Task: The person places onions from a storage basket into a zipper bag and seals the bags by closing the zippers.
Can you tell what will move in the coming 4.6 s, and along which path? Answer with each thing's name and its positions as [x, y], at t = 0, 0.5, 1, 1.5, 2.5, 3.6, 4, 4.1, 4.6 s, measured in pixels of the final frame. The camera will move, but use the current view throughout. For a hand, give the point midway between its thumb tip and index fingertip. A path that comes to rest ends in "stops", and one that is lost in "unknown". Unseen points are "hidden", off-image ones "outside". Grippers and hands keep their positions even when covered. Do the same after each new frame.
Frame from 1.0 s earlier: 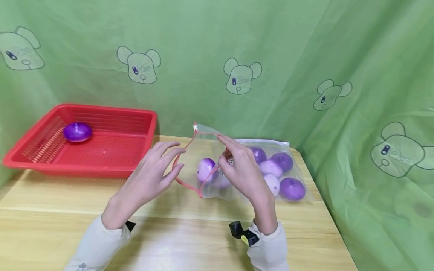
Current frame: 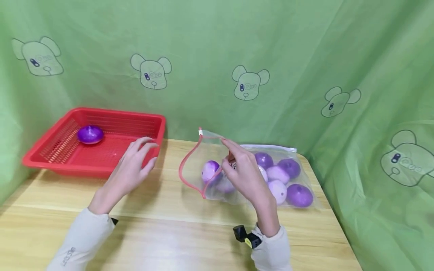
dark purple onion: [90, 135] [90, 135] [90, 135] [93, 134] [106, 140] [128, 137] [143, 133] [147, 134] [168, 141]
left hand: [169, 153] [150, 151] [124, 139] [110, 138] [123, 140] [143, 135] [152, 134] [156, 135] [178, 144]

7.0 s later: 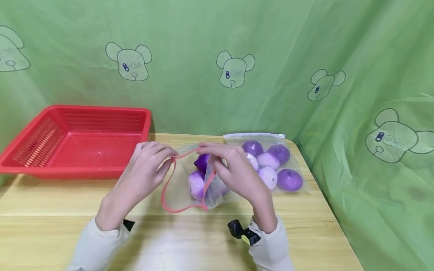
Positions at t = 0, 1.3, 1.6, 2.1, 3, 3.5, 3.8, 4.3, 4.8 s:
clear bag with red zipper: [200, 177] [191, 149] [185, 147] [194, 145] [190, 145] [190, 145] [190, 145] [189, 148] [187, 150]
left hand: [186, 158] [151, 136] [158, 144] [162, 151] [168, 153] stops
right hand: [217, 156] [255, 127] [241, 124] [160, 147] [177, 145] [185, 143] [190, 140] [204, 136] [218, 132]

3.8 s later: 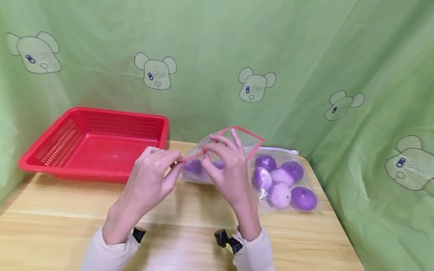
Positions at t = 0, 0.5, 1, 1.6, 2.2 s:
right hand: [215, 152] [228, 148] [241, 145] [258, 143] unknown

